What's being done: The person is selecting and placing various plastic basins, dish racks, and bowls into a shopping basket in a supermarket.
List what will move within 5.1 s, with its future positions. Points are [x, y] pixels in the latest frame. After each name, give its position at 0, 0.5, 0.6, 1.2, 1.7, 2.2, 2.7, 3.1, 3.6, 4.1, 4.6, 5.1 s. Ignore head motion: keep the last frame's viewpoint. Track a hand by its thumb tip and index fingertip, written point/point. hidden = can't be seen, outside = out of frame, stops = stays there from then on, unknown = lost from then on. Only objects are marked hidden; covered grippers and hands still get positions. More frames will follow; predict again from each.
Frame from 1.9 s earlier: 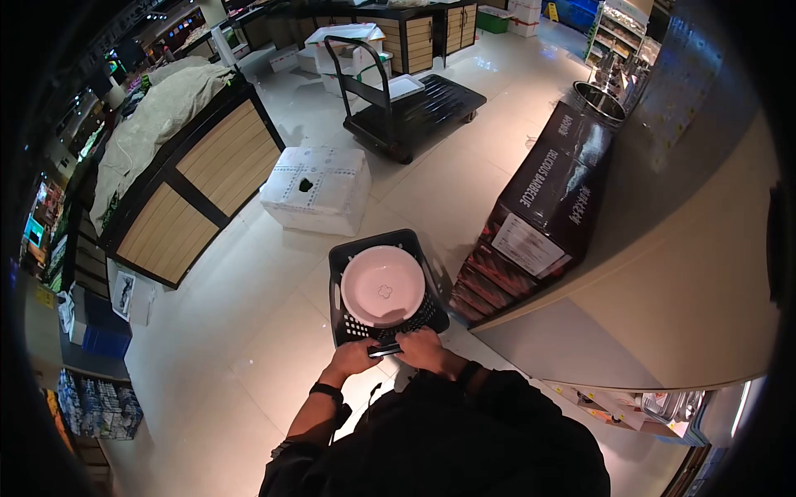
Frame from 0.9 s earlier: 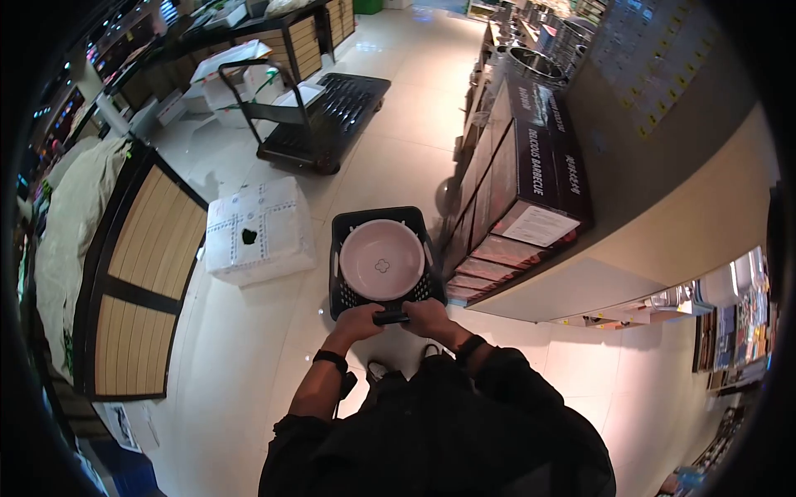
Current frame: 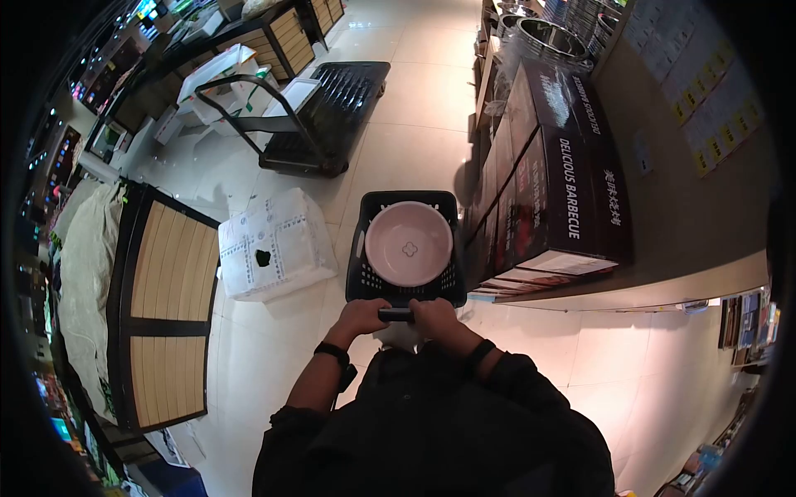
black wheeled shopping basket: [407, 252] [412, 221] [411, 214] [411, 188] [414, 168] [419, 151] [423, 139] [427, 128] stops
left hand: [389, 321]/[387, 304] [399, 269]/[396, 258] [401, 259]/[397, 248] [400, 216]/[396, 209] [400, 182]/[397, 178] [405, 153]/[402, 152] [407, 138]/[405, 137] [412, 124]/[409, 122] [417, 116]/[424, 111] [519, 82]/[528, 100] [511, 123]/[523, 124] [509, 125]/[522, 128]
right hand: [411, 320]/[416, 309] [423, 262]/[428, 253] [424, 251]/[430, 244] [425, 209]/[428, 203] [424, 176]/[428, 171] [430, 149]/[433, 142] [431, 132]/[434, 125] [435, 115]/[438, 109] [436, 112]/[443, 103] [487, 155]/[492, 168] [548, 292]/[554, 295] [549, 301]/[554, 305]

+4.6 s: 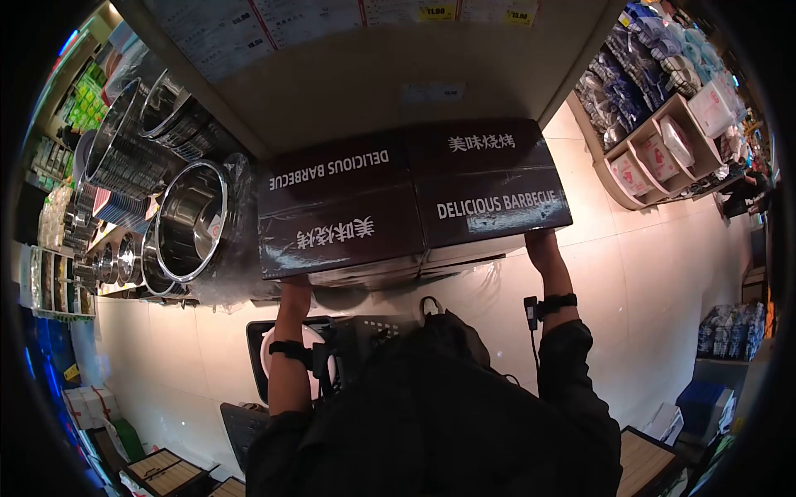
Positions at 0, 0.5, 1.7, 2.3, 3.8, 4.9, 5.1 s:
black wheeled shopping basket: [298, 360] [298, 360] [298, 360] [303, 369] [248, 372] [206, 368] [206, 367]
left hand: [296, 270]/[294, 253] [304, 274]/[302, 255] [282, 337]/[305, 328] [330, 396]/[324, 395] [253, 387]/[257, 388] [213, 376]/[220, 376] [206, 368]/[207, 362]
right hand: [540, 209]/[529, 198] [546, 205]/[533, 196] [475, 282]/[472, 288] [335, 374]/[308, 366] [259, 361]/[249, 359] [213, 360]/[202, 348] [201, 355]/[196, 335]

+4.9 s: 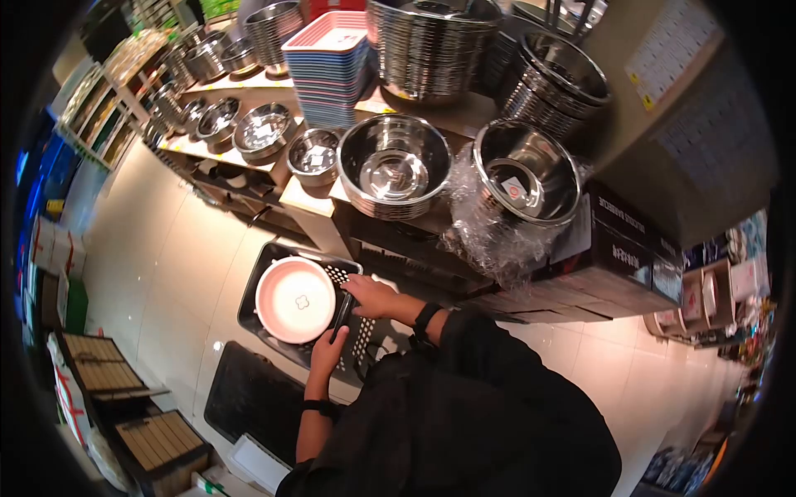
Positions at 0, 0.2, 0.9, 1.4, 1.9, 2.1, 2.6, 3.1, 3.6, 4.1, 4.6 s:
black wheeled shopping basket: [305, 308] [311, 307] [305, 284] [305, 284] [305, 284] [305, 284] [305, 284] [307, 298] [304, 308] [274, 308] [250, 286]
left hand: [344, 325]/[337, 327] [348, 313]/[337, 305] [469, 137]/[481, 141] [471, 137]/[482, 144] [325, 139]/[332, 143] [334, 139]/[349, 142] [333, 139]/[349, 141] [330, 306]/[314, 299] [349, 341]/[339, 337] [317, 334]/[309, 330] [284, 316]/[278, 313]
right hand: [357, 306]/[346, 286] [382, 298]/[379, 271] [604, 193]/[597, 177] [590, 202]/[580, 187] [437, 211]/[436, 206] [444, 188]/[434, 190] [437, 179]/[439, 186] [374, 289]/[367, 254] [360, 311]/[341, 299] [324, 304]/[311, 291] [293, 289]/[282, 274]

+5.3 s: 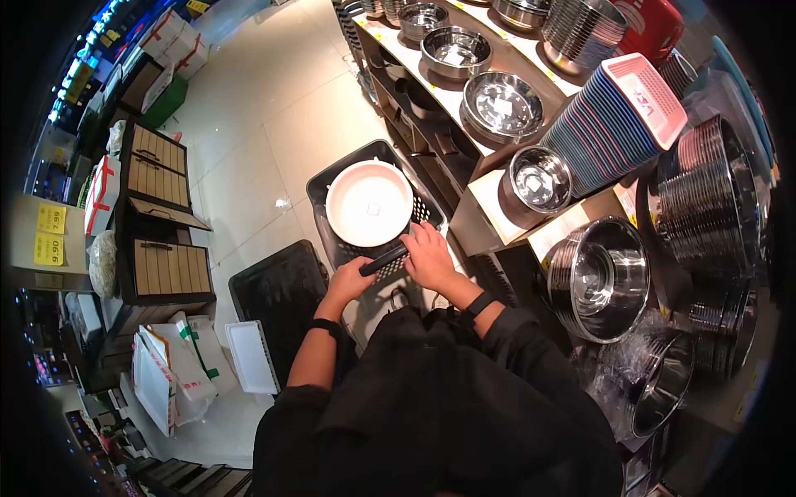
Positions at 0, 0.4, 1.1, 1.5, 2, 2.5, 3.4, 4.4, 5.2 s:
black wheeled shopping basket: [374, 217] [367, 197] [359, 196] stops
pink rectangular perforated tray: [645, 98] [645, 98] [645, 98] [645, 98] [652, 95] [682, 69] [387, 81] [348, 170] [352, 177]
left hand: [376, 271]/[371, 262] [365, 244]/[362, 233] [456, 93]/[463, 89] [598, 69]/[584, 64] [619, 71]/[606, 58] [623, 49]/[615, 21] [356, 132]/[357, 127] [331, 201]/[334, 198] [350, 204]/[337, 207]
right hand: [408, 257]/[404, 235] [395, 229]/[391, 206] [572, 113]/[598, 91] [655, 139]/[675, 140] [653, 129]/[672, 141] [685, 128]/[705, 132] [429, 108]/[435, 97] [378, 175]/[385, 179] [382, 183]/[389, 185]

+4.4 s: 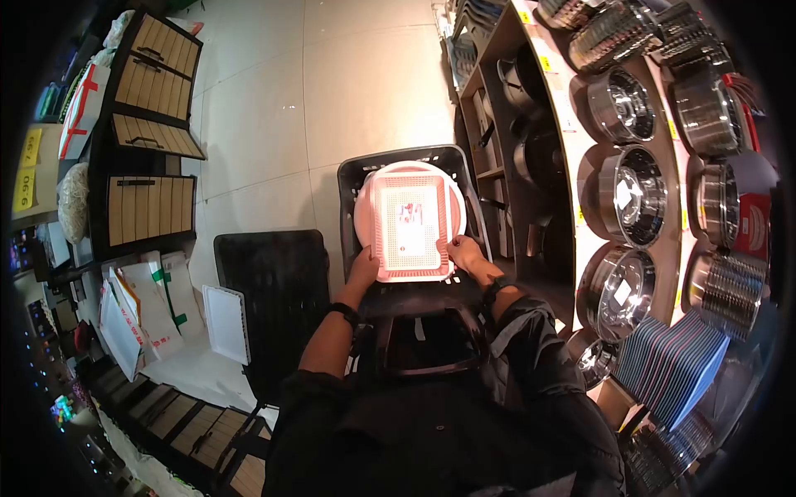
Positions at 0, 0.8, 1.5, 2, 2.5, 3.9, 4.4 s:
black wheeled shopping basket: [410, 242] [410, 242] [410, 242] [412, 236] [414, 206] [408, 123] [422, 103]
pink rectangular perforated tray: [410, 224] [407, 217] [427, 236] [440, 276] [447, 228] [422, 109] [439, 83]
left hand: [374, 254]/[378, 244] [393, 251]/[373, 238] [423, 324]/[426, 297] [426, 360]/[417, 343] [419, 299]/[406, 284] [408, 162]/[391, 152] [468, 130]/[461, 104]
right hand: [444, 242]/[448, 245] [438, 233]/[445, 235] [457, 287]/[460, 272] [452, 361]/[465, 333] [484, 370]/[493, 345] [563, 313]/[573, 299] [656, 261]/[661, 254]

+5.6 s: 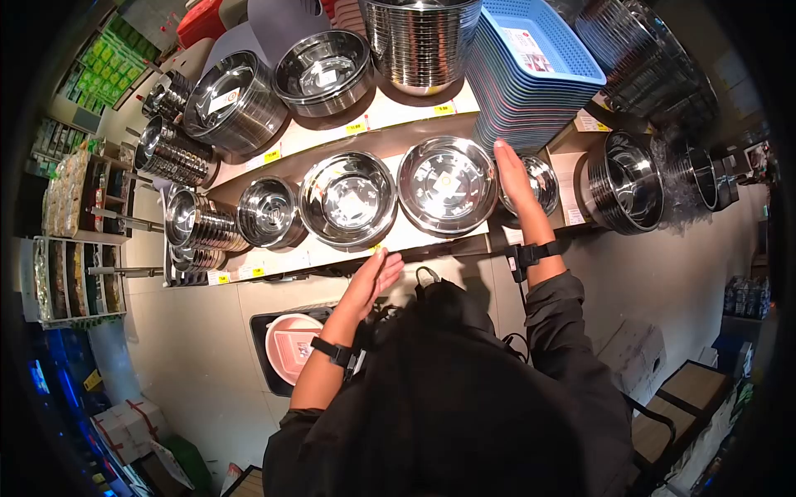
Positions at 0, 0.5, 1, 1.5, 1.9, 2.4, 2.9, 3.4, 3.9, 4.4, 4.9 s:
black wheeled shopping basket: [305, 352] [305, 352] [305, 352] [285, 376] [275, 381] [251, 372] [238, 362] [222, 370] [223, 367] [213, 375] [211, 376]
pink rectangular perforated tray: [298, 348] [298, 348] [298, 348] [279, 372] [267, 377] [245, 368] [232, 358] [217, 364] [217, 365] [209, 372] [207, 373]
left hand: [377, 247]/[390, 249] [409, 204]/[417, 201] [382, 245]/[387, 238] [338, 396]/[332, 385] [327, 404]/[332, 398] [296, 390]/[297, 389] [268, 387]/[270, 391] [247, 385]/[249, 388] [243, 382]/[246, 385] [239, 380]/[241, 381] [233, 383]/[235, 382]
right hand: [496, 141]/[497, 137] [491, 146]/[481, 146] [487, 156]/[483, 141] [324, 378]/[297, 368] [327, 388]/[302, 372] [288, 385]/[270, 372] [261, 383]/[246, 373] [239, 382]/[219, 365] [252, 354]/[256, 327] [228, 370]/[208, 359] [231, 369]/[222, 365]

